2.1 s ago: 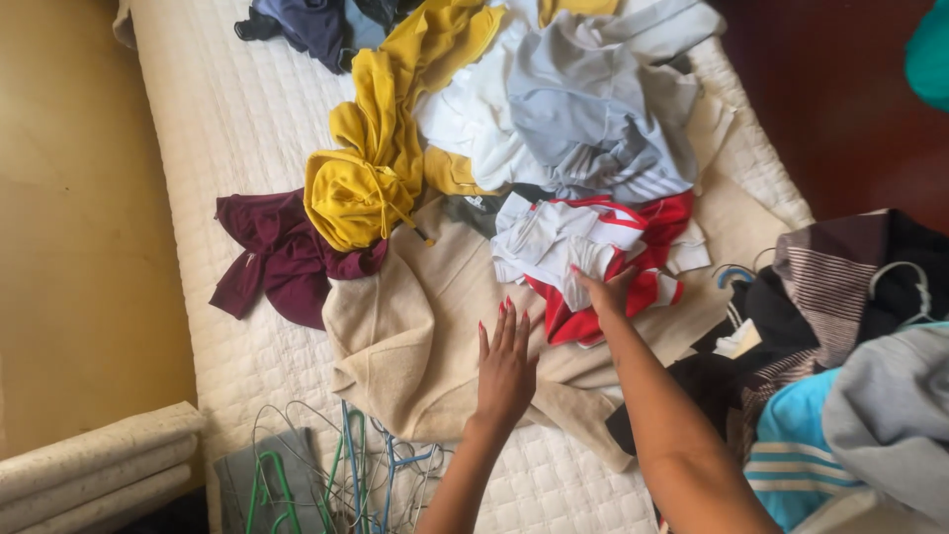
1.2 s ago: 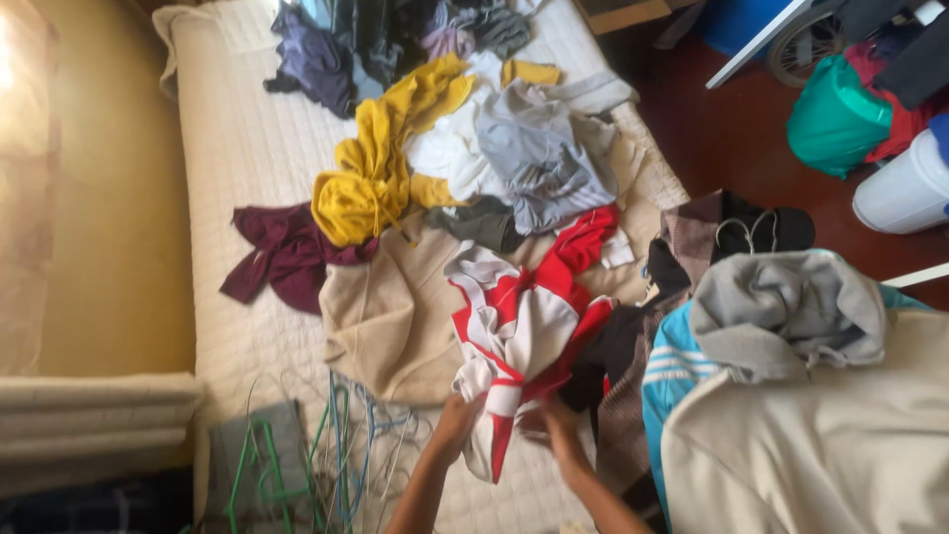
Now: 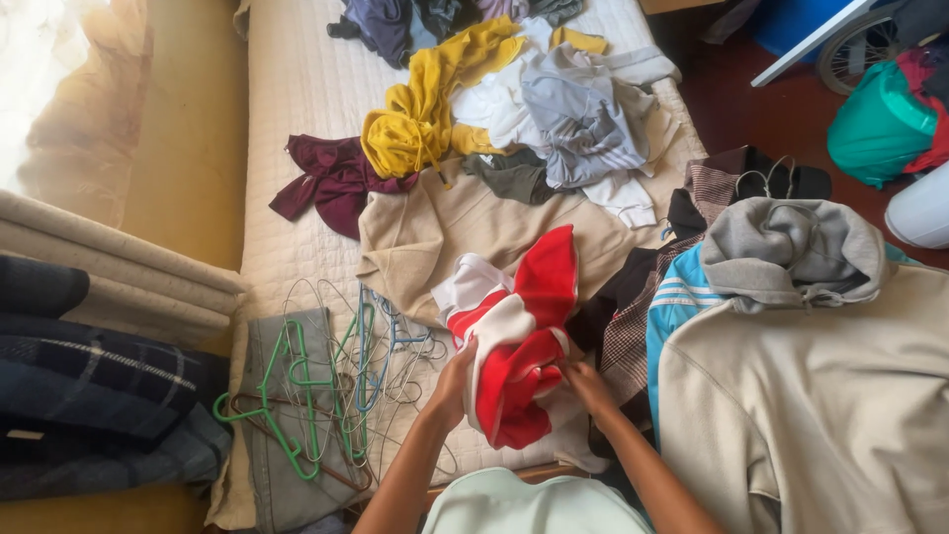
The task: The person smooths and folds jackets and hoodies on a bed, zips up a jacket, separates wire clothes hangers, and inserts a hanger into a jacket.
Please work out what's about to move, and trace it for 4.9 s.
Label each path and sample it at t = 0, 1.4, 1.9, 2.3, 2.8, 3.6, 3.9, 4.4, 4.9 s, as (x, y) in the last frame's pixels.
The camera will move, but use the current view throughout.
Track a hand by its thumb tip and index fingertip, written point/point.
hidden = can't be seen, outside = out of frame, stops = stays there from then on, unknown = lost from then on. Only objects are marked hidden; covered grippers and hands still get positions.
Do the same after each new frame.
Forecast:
red and white track jacket: (515, 341) (515, 368) (500, 361) (492, 365) (495, 381) (489, 375) (490, 389) (491, 368) (485, 320)
left hand: (473, 340)/(495, 346) (528, 411)/(526, 426) (434, 366)/(436, 372) (449, 341)/(469, 343) (440, 344)/(447, 338) (456, 346)/(412, 317) (470, 332)/(472, 320) (431, 317)/(442, 326) (433, 339)/(445, 348)
right hand: (560, 360)/(557, 369) (539, 356)/(531, 362) (533, 349)/(526, 336) (550, 339)/(540, 331) (537, 383)/(545, 337) (534, 308)/(515, 285) (475, 335)/(486, 300) (548, 307)/(537, 298) (536, 215)/(534, 195)

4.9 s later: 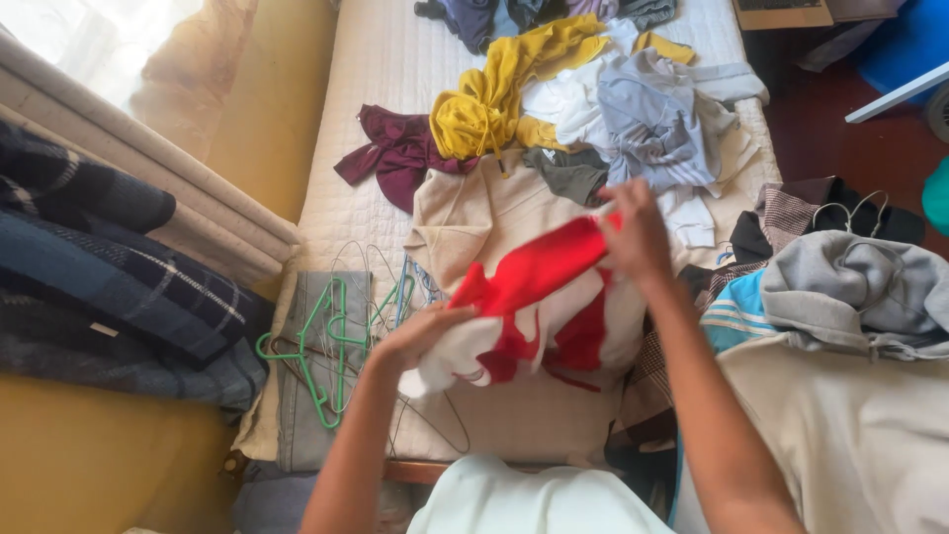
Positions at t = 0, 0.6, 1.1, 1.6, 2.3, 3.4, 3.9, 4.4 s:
red and white track jacket: (526, 304) (540, 337) (546, 338) (553, 349) (563, 355) (577, 367) (546, 373) (521, 370)
left hand: (472, 312)/(480, 323) (567, 367)/(566, 363) (523, 335)/(519, 341) (547, 337)/(518, 334) (565, 380)/(548, 386) (594, 429)/(592, 422) (495, 335)/(489, 351) (376, 314)/(380, 335)
right hand: (599, 210)/(602, 189) (514, 331)/(511, 325) (515, 336)/(509, 327) (529, 349)/(517, 336) (561, 337)/(548, 326) (555, 375)/(548, 359) (506, 366)/(502, 348) (652, 400)/(641, 373)

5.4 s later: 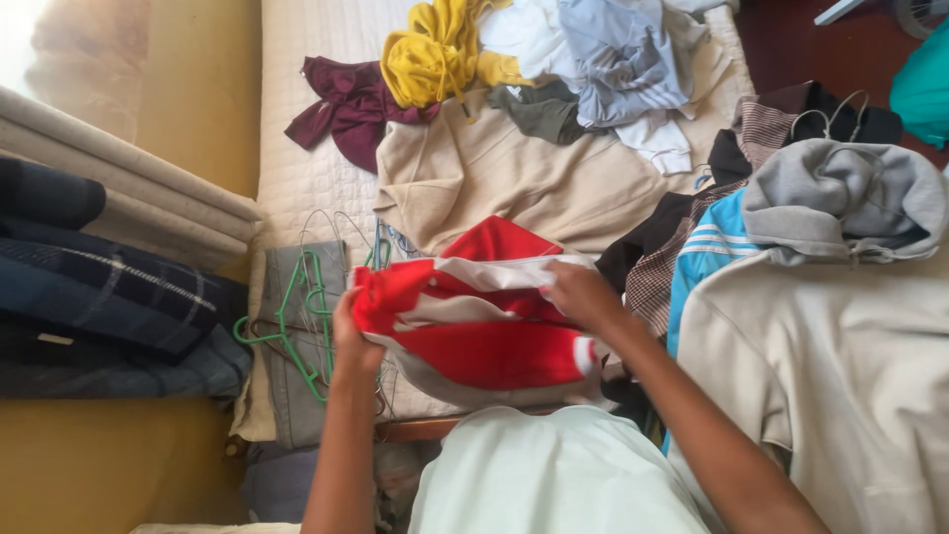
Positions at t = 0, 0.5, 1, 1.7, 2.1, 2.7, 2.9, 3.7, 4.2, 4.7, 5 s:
red and white track jacket: (482, 319) (471, 338) (496, 329) (490, 319) (506, 344) (506, 335) (505, 338) (488, 331) (489, 314) (478, 330) (500, 307)
left hand: (356, 289)/(374, 275) (384, 323)/(339, 283) (469, 277)/(461, 282) (496, 310)/(494, 287) (556, 370)/(564, 348) (548, 337)/(557, 326) (558, 355)/(569, 341) (403, 273)/(406, 274) (326, 318)/(336, 349) (413, 302)/(425, 298) (455, 259)/(478, 249)
right hand: (546, 289)/(546, 271) (495, 276)/(479, 269) (523, 257)/(522, 258) (490, 301)/(491, 300) (509, 317)/(508, 315) (506, 323)/(504, 318) (505, 325)/(504, 320) (527, 324)/(524, 316) (697, 199)/(706, 202) (533, 306)/(520, 281) (489, 341)/(494, 301)

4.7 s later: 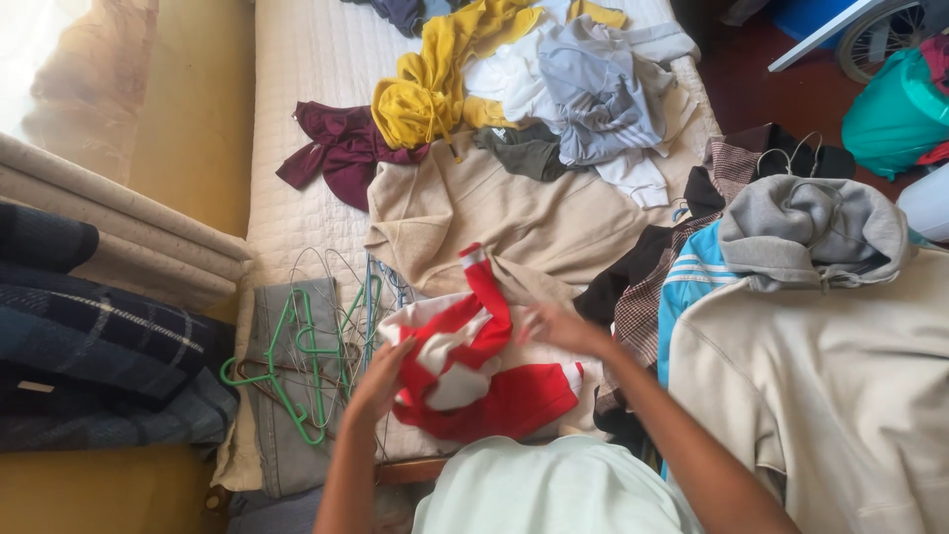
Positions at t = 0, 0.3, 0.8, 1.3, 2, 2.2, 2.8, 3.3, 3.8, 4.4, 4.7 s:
red and white track jacket: (474, 363) (496, 339) (492, 337) (476, 356) (479, 276) (481, 279) (479, 304) (450, 283) (436, 270) (408, 272) (404, 280)
left hand: (409, 339)/(421, 334) (447, 294)/(470, 282) (369, 331)/(381, 322) (349, 428)/(360, 423) (474, 404)/(482, 421) (492, 383)/(505, 397) (424, 454)/(428, 476) (460, 345)/(450, 335) (394, 347)/(378, 340) (328, 379)/(303, 376) (292, 396)/(278, 400)
right hand: (528, 336)/(514, 311) (486, 373)/(490, 333) (569, 316)/(550, 310) (594, 346)/(579, 355) (539, 376)/(579, 342) (563, 358)/(578, 345) (610, 398)/(617, 395) (517, 322)/(519, 310) (534, 290)/(538, 269) (421, 363)/(417, 343) (448, 372)/(440, 361)

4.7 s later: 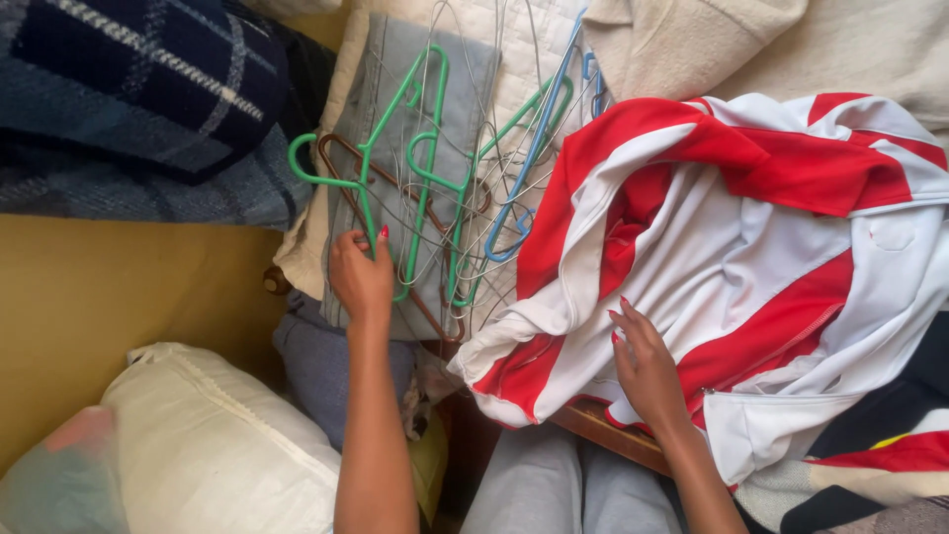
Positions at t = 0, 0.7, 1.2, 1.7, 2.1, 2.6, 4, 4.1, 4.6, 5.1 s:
dark wire hanger: hidden (416, 199) (399, 239) (449, 254) (452, 264) (447, 268) (352, 236) (348, 238) (238, 338) (277, 422)
green plastic hanger: (393, 175) (411, 175) (424, 170) (450, 171) (444, 166) (440, 175) (403, 202) stops
blue plastic hanger: (534, 148) (534, 148) (534, 148) (534, 148) (534, 148) (534, 148) (534, 148) (557, 161) stops
silver wire hanger: hidden hidden hidden hidden hidden (537, 156) (500, 188) (499, 182) (501, 166) (494, 154)
left hand: (382, 239)/(362, 234) (363, 235)/(382, 237) (351, 153)/(364, 130) (380, 127)/(394, 99) (398, 169)/(425, 144) (485, 224)/(470, 221) (324, 259)/(317, 201) (315, 272)/(308, 209) (168, 414)/(131, 322) (273, 385)/(301, 290)
right hand: (618, 339)/(612, 310) (603, 343)/(599, 317) (597, 351)/(596, 323) (538, 329)/(533, 319) (524, 296)/(499, 298) (527, 300)/(501, 296) (484, 284)/(468, 274) (508, 249)/(482, 252) (505, 225)/(488, 232) (492, 218)/(465, 226)

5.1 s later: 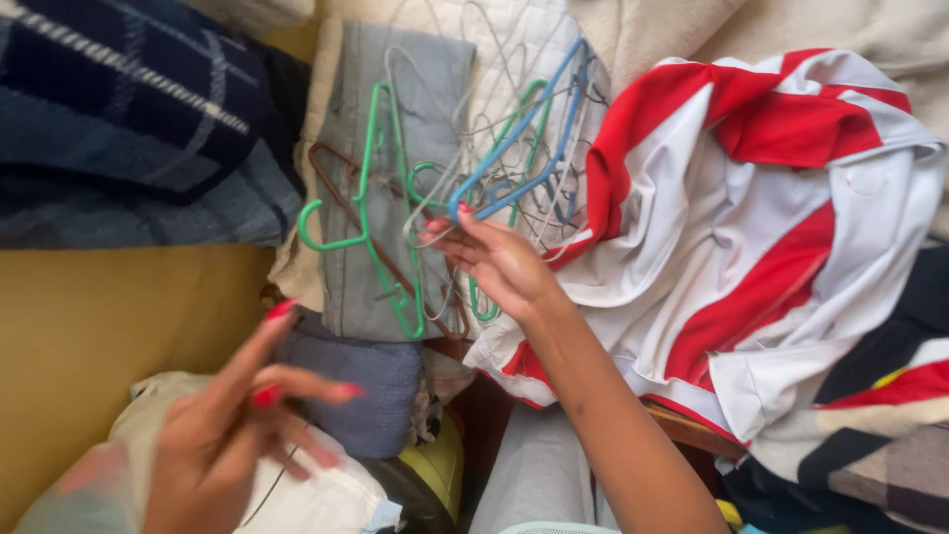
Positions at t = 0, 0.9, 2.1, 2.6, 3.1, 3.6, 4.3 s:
red and white track jacket: (727, 237) (780, 238) (819, 192) (830, 164) (817, 174) (806, 161) (829, 119)
dark wire hanger: (274, 445) (801, 274) (783, 162) (789, 147) (780, 148) (743, 94) (746, 97)
blue plastic hanger: (526, 141) (498, 159) stops
silver wire hanger: (463, 148) (460, 109) stops
left hand: (266, 408)/(283, 308) (683, 263)/(680, 220) (702, 224)/(670, 241) (738, 103)/(726, 94) (692, 117)/(708, 102) (680, 70)/(693, 55) (703, 11)/outside
right hand: (469, 213)/(442, 223) (857, 282)/(822, 276) (780, 76)/(766, 91) (852, 112)/(860, 74) outside/(937, 165) (934, 139)/(900, 132) (826, 149)/(844, 118)

